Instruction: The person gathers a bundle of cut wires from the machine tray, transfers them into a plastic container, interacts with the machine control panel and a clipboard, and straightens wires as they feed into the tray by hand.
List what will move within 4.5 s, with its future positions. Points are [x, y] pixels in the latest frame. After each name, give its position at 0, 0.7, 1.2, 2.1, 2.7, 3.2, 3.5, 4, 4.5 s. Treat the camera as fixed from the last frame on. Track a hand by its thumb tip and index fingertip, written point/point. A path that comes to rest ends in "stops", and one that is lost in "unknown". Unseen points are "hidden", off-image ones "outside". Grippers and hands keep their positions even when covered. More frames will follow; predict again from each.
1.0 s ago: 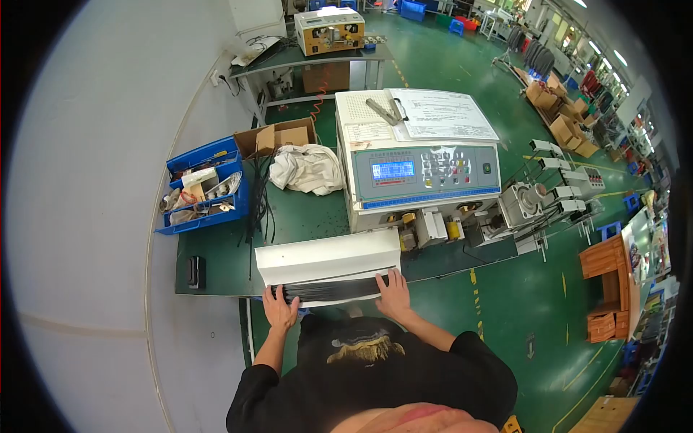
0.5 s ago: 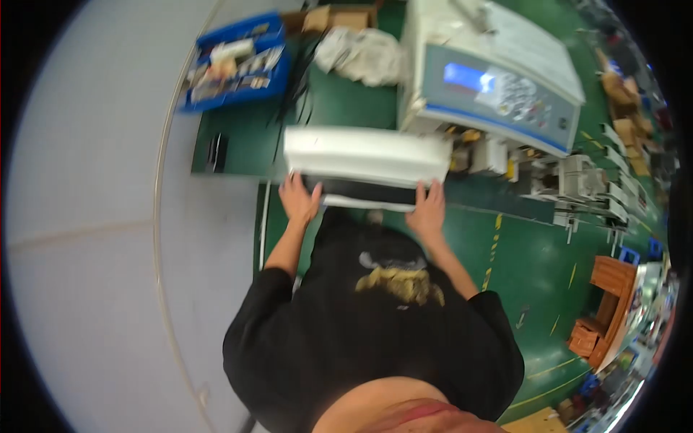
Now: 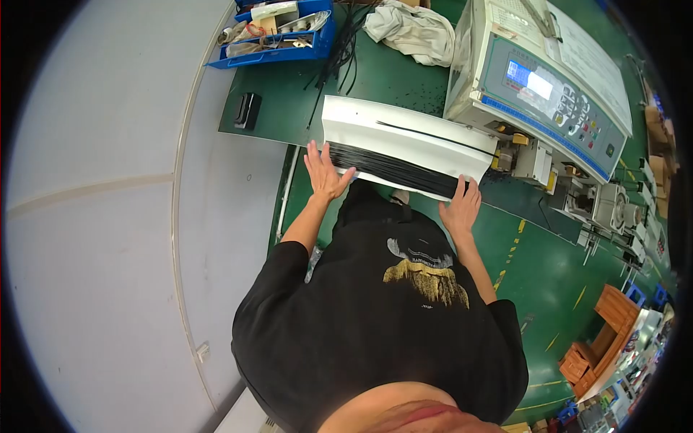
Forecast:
bundle of black cut wires: [394, 171] [402, 172] [401, 172] [405, 173] [403, 170] [405, 171] stops
left hand: [351, 167]/[326, 142] [352, 175]/[345, 141] [347, 172]/[354, 145] [355, 174]/[364, 146] [365, 174]/[352, 142] [365, 169]/[357, 145] [371, 173]/[365, 148] [371, 174]/[363, 148] [373, 172]/[360, 145]
right hand: [443, 202]/[460, 176] [441, 200]/[463, 176] [444, 196]/[455, 179] [439, 201]/[452, 175] [428, 194]/[449, 174] stops

